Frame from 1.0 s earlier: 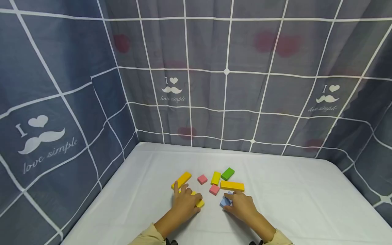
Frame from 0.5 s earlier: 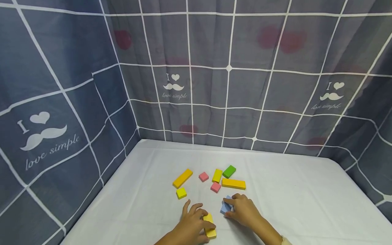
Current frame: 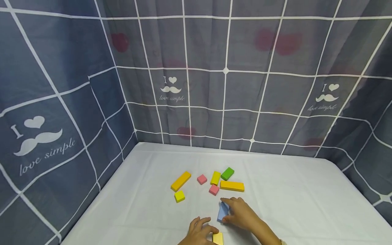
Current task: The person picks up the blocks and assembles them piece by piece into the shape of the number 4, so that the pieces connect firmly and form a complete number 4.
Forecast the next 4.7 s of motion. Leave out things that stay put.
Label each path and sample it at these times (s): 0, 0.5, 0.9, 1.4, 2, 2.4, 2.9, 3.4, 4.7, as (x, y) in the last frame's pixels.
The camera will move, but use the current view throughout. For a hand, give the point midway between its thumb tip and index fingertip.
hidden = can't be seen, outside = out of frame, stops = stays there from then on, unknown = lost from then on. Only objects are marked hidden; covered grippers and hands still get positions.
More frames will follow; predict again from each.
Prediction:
light blue block: (224, 212) (219, 216) (218, 217) (218, 217) (217, 222) stops
right hand: (221, 215) (217, 219) (217, 221) (216, 221) stops

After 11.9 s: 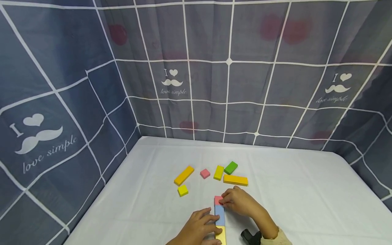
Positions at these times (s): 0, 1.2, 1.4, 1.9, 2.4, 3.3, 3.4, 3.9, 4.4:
left hand: (221, 244) (220, 225) stops

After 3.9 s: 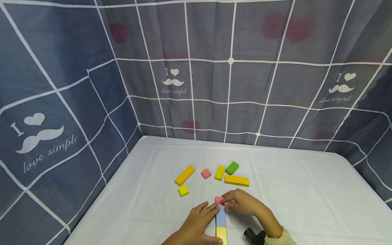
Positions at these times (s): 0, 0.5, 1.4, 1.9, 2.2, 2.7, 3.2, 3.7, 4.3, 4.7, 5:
right hand: (221, 208) (221, 209) (221, 210) (221, 210) (220, 209) (221, 206) (220, 179) (217, 174) stops

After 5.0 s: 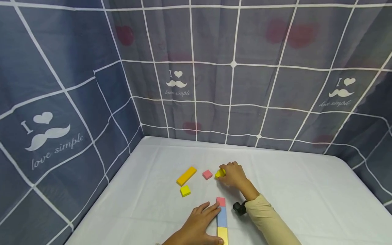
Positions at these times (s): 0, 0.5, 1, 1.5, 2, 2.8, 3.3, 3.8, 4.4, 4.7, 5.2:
medium bright yellow block: (220, 174) (229, 176) (234, 187) (234, 196) (234, 198) (234, 201) stops
right hand: (219, 176) (227, 180) (232, 191) (230, 200) (232, 201) (234, 205) (237, 208) stops

